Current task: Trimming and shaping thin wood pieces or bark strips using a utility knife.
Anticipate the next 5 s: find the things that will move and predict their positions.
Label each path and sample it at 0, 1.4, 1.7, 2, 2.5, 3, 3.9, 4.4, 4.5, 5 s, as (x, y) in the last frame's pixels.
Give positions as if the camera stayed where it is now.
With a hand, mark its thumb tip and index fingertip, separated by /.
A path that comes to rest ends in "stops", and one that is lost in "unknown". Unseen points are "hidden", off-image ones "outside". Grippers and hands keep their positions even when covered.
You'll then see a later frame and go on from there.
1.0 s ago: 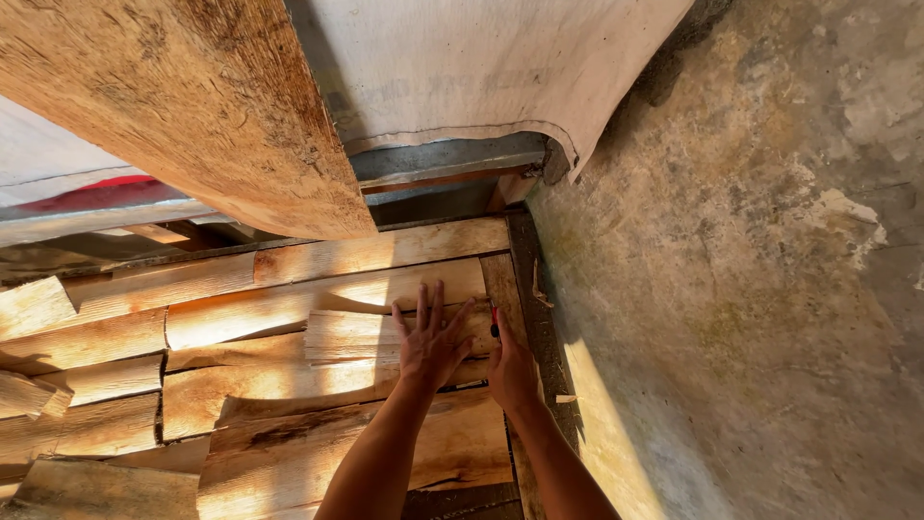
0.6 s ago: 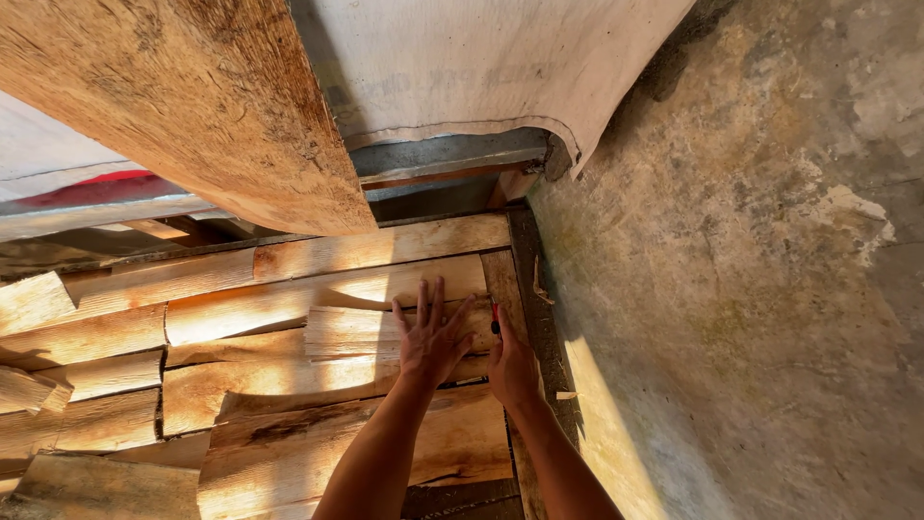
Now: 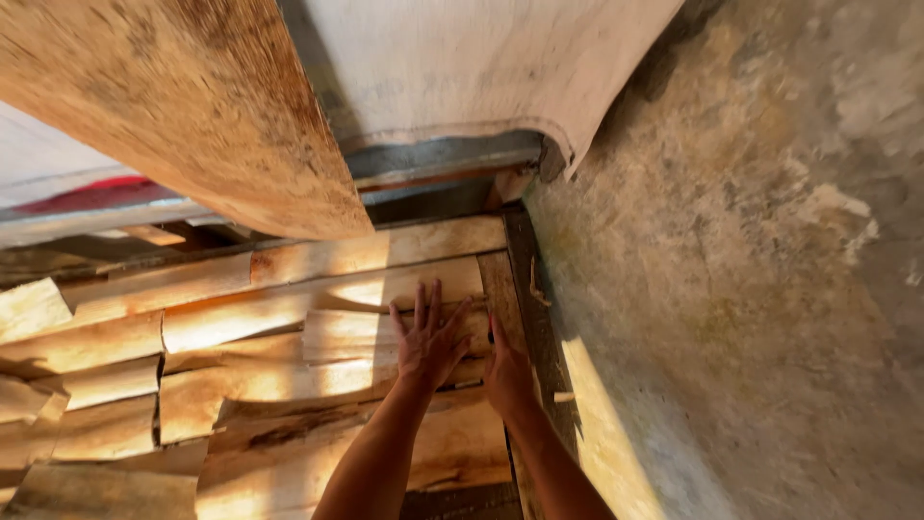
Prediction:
red utility knife: (492, 338) (499, 377) (501, 394) (508, 398) (475, 421) stops
right hand: (490, 348)/(498, 305) (496, 394)/(504, 346) (501, 406)/(505, 361) (510, 411)/(515, 394) (491, 363)/(505, 345) (483, 340)/(497, 338) (480, 328)/(496, 324) (486, 322)/(495, 327) (487, 322)/(496, 327) (487, 325)/(501, 320)

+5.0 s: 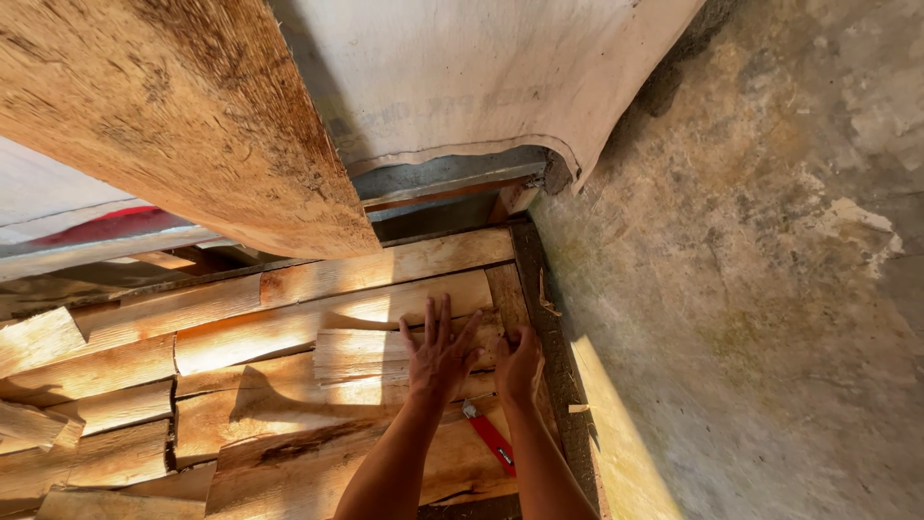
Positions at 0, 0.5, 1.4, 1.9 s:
right hand: (499, 337)/(512, 331) (495, 326)/(505, 322) (498, 326)/(507, 326) (553, 344)/(555, 320)

